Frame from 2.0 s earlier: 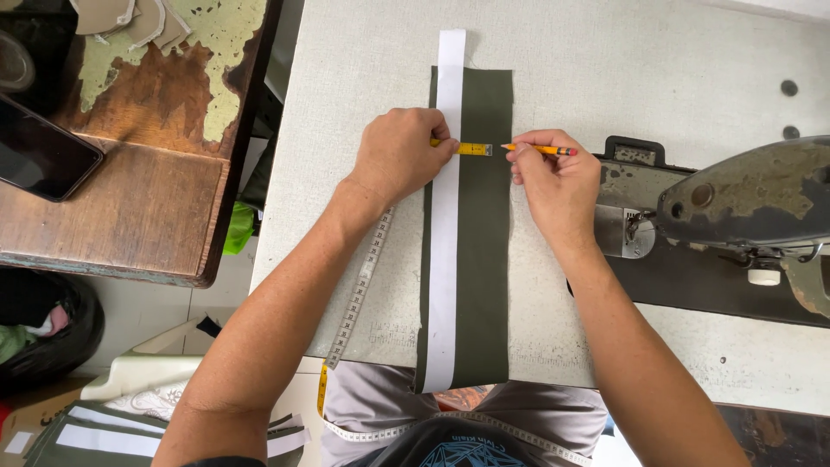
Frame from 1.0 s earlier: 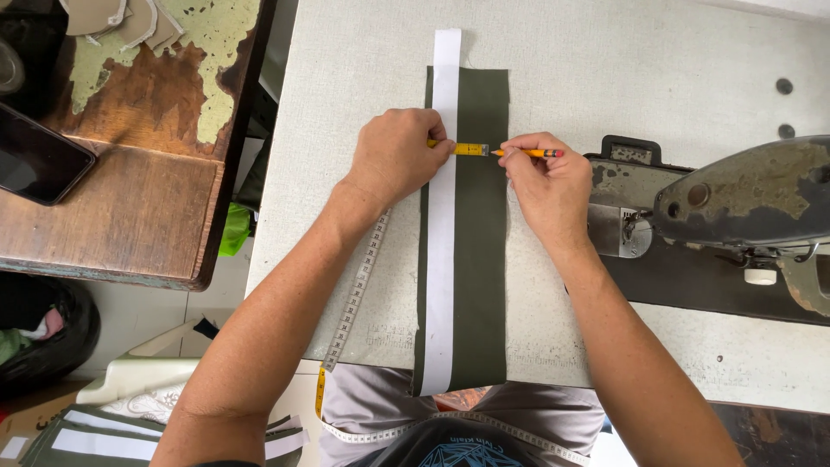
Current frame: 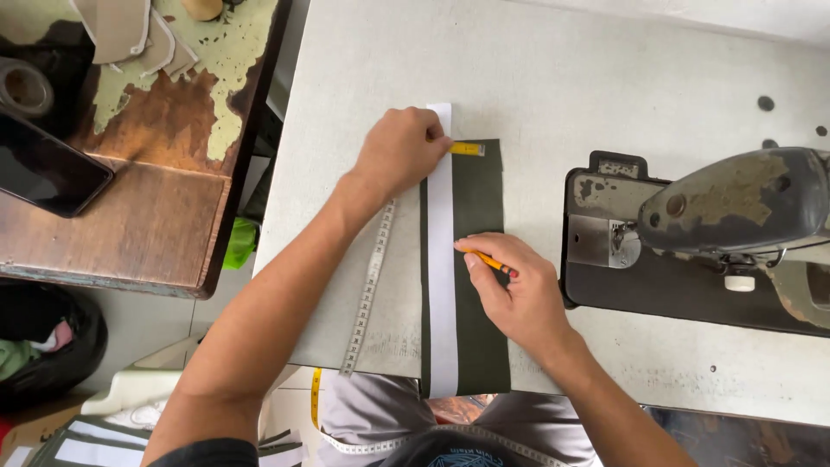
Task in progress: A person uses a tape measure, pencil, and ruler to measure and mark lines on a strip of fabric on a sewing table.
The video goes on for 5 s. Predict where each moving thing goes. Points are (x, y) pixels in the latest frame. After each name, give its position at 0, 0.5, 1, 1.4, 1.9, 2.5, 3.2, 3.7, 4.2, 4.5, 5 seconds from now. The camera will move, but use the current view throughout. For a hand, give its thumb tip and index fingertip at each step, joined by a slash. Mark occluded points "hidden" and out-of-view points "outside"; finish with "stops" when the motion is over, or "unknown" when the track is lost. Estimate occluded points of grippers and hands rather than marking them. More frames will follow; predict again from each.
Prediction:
green fabric strip with white band: (467, 309) (465, 305) (465, 305) (465, 305) (465, 305) (475, 306) (455, 311) (447, 301) (410, 264) stops
white and yellow tape measure: (371, 283) (368, 284) (369, 281) (368, 282) (361, 318) (369, 379) (428, 407) stops
yellow pencil: (488, 259) (524, 181) (528, 133) (523, 138) (511, 137) (538, 264) hidden hidden hidden (514, 396) (506, 354)
long black ruler: hidden hidden hidden hidden hidden hidden outside outside (589, 335) (449, 280) (412, 241)
left hand: (444, 143)/(440, 145) (438, 141)/(433, 143) (437, 140)/(432, 141) (437, 140)/(433, 141) (454, 167)/(449, 170) (486, 254)/(474, 254) (484, 225)/(466, 171) (437, 212)/(448, 187) (402, 181)/(400, 150) (400, 186)/(397, 143) (422, 205)/(413, 139)
right hand: (469, 256)/(458, 243) (501, 182)/(490, 171) (508, 132)/(503, 128) (507, 140)/(501, 136) (498, 142)/(493, 144) (535, 250)/(518, 224) outside unknown

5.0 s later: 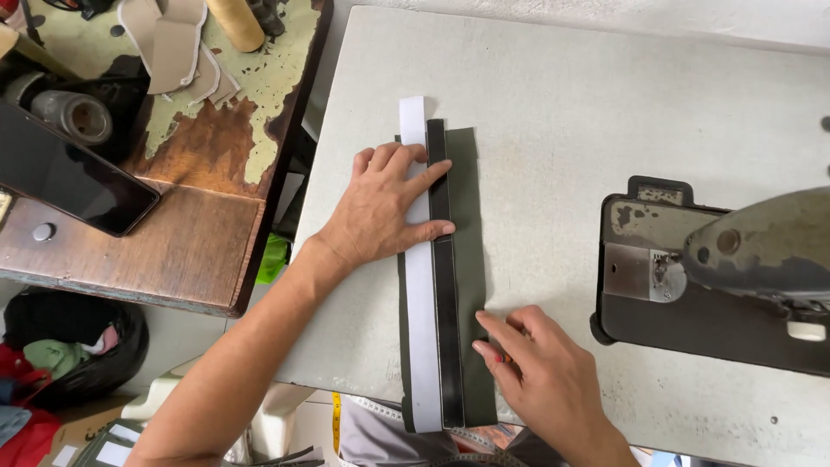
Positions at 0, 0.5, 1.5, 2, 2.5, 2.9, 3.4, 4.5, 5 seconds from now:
green fabric strip with white band: (438, 296) (438, 296) (438, 296) (438, 296) (438, 296) (438, 296) (438, 296) (447, 225) (438, 164)
yellow pencil: (539, 387) (531, 340) (521, 369) (507, 377) (507, 378) (507, 377) (487, 188) (480, 222) hidden
long black ruler: (444, 266) (447, 255) (451, 240) (450, 234) (452, 234) (452, 236) (451, 238) (433, 196) (434, 216)
left hand: (454, 230)/(447, 165) (457, 234)/(449, 155) (461, 279)/(450, 187) (461, 278)/(450, 182) (460, 280)/(450, 181) (460, 280)/(450, 181) (464, 277)/(455, 181) (448, 246)/(441, 138) (447, 269)/(442, 161)
right hand: (482, 345)/(481, 316) (510, 322)/(502, 298) (502, 367)/(496, 356) (488, 371)/(480, 355) (488, 372)/(480, 357) (488, 371)/(479, 359) (467, 198)/(470, 211) (482, 223)/(475, 199) (483, 246)/(476, 220)

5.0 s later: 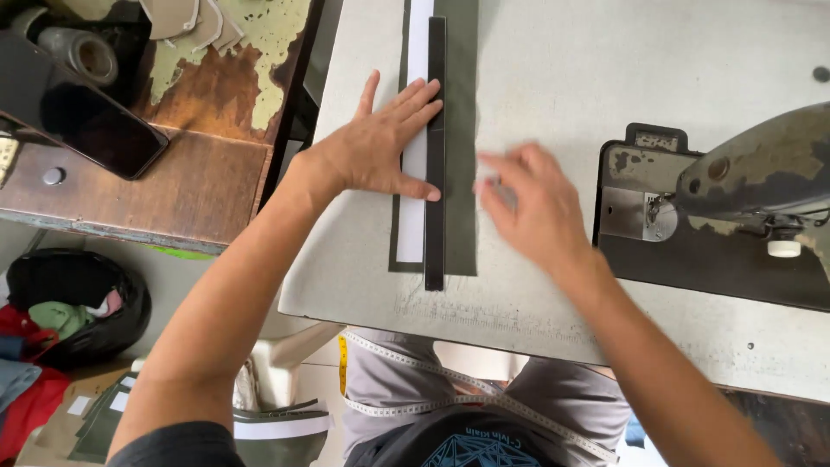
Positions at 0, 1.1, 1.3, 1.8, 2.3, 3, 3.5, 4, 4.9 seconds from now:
yellow pencil: hidden (506, 121) (493, 106) (486, 107) (487, 108) (487, 333) (484, 115) (522, 147) (487, 126)
long black ruler: (436, 153) (450, 196) stops
left hand: (449, 202)/(444, 99) (458, 249)/(456, 146) (457, 250)/(454, 147) (449, 251)/(451, 146) (453, 254)/(450, 148) (455, 253)/(453, 143) (457, 251)/(452, 148) (459, 251)/(450, 148) (458, 254)/(458, 151)
right hand: (483, 180)/(477, 155) (500, 117)/(491, 110) (482, 107)/(474, 102) (476, 101)/(468, 103) (476, 101)/(467, 103) (473, 309)/(500, 331) (466, 115)/(466, 104) (517, 146)/(506, 134) (470, 124)/(469, 114)

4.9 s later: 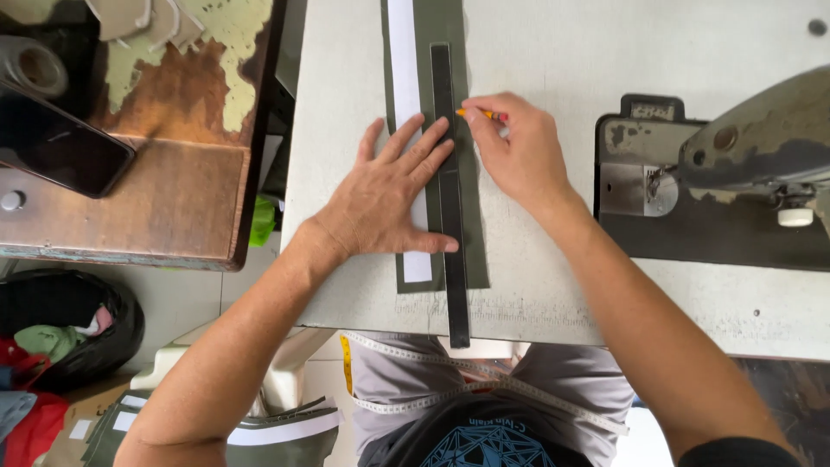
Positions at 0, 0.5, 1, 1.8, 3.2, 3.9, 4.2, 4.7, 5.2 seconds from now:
yellow pencil: (482, 114) (485, 112) (490, 236) (479, 133) (515, 158) (473, 223) (475, 222) (483, 133) outside
long black ruler: (449, 193) (448, 193) (449, 192) (452, 240) (438, 91) stops
left hand: (463, 252)/(453, 143) (456, 254)/(447, 141) (458, 254)/(449, 139) (467, 302)/(457, 184) (449, 144)/(439, 37) (450, 141)/(440, 34) (449, 142)/(440, 35) (456, 142)/(442, 38) (448, 142)/(439, 34)
right hand: (465, 114)/(463, 102) (474, 107)/(463, 105) (472, 228)/(464, 223) (465, 130)/(463, 150) (504, 159)/(491, 157) (462, 225)/(452, 206) (463, 224)/(453, 207) (472, 136)/(465, 131) outside

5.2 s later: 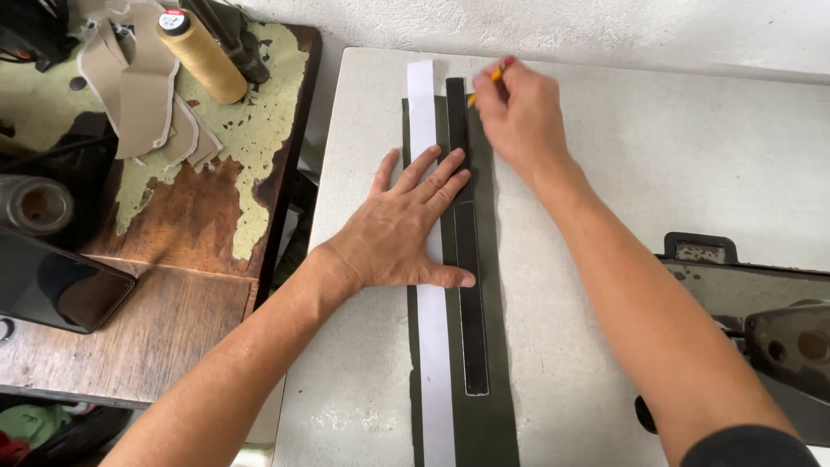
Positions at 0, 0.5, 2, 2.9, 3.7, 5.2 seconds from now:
green fabric strip with white band: (454, 309) (454, 309) (454, 309) (478, 357) outside (478, 269)
yellow pencil: (490, 80) (492, 113) outside hidden hidden outside
long black ruler: (466, 227) (463, 228) (673, 354) (683, 389) (683, 389) (678, 393)
left hand: (474, 287)/(465, 170) (475, 289)/(467, 173) outside (515, 440)/(532, 403) outside (499, 341)/(481, 274)
right hand: (478, 79)/(475, 101) (485, 112)/(475, 120) (701, 464)/(722, 440) outside outside outside

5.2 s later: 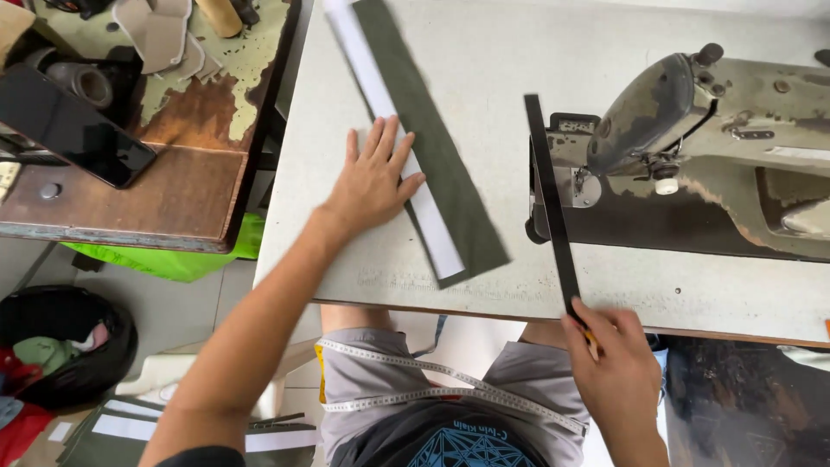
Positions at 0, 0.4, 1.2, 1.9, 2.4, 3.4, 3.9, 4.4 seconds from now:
yellow pencil: (590, 340) (580, 376) (505, 318) (518, 265) (470, 162) (472, 196) (488, 288) (459, 143)
long black ruler: (552, 208) (522, 219) (432, 191) stops
left hand: (424, 173)/(413, 131) (425, 188)/(416, 144) (442, 233)/(430, 165) (448, 249)/(433, 164) (450, 256)/(435, 164) stops
right hand: (568, 317)/(580, 300) (545, 352)/(544, 351) (477, 310)/(473, 293) (512, 270)/(510, 259) (467, 161)/(460, 153) (471, 197)/(461, 190) (488, 285)/(475, 276) (462, 143)/(453, 141)

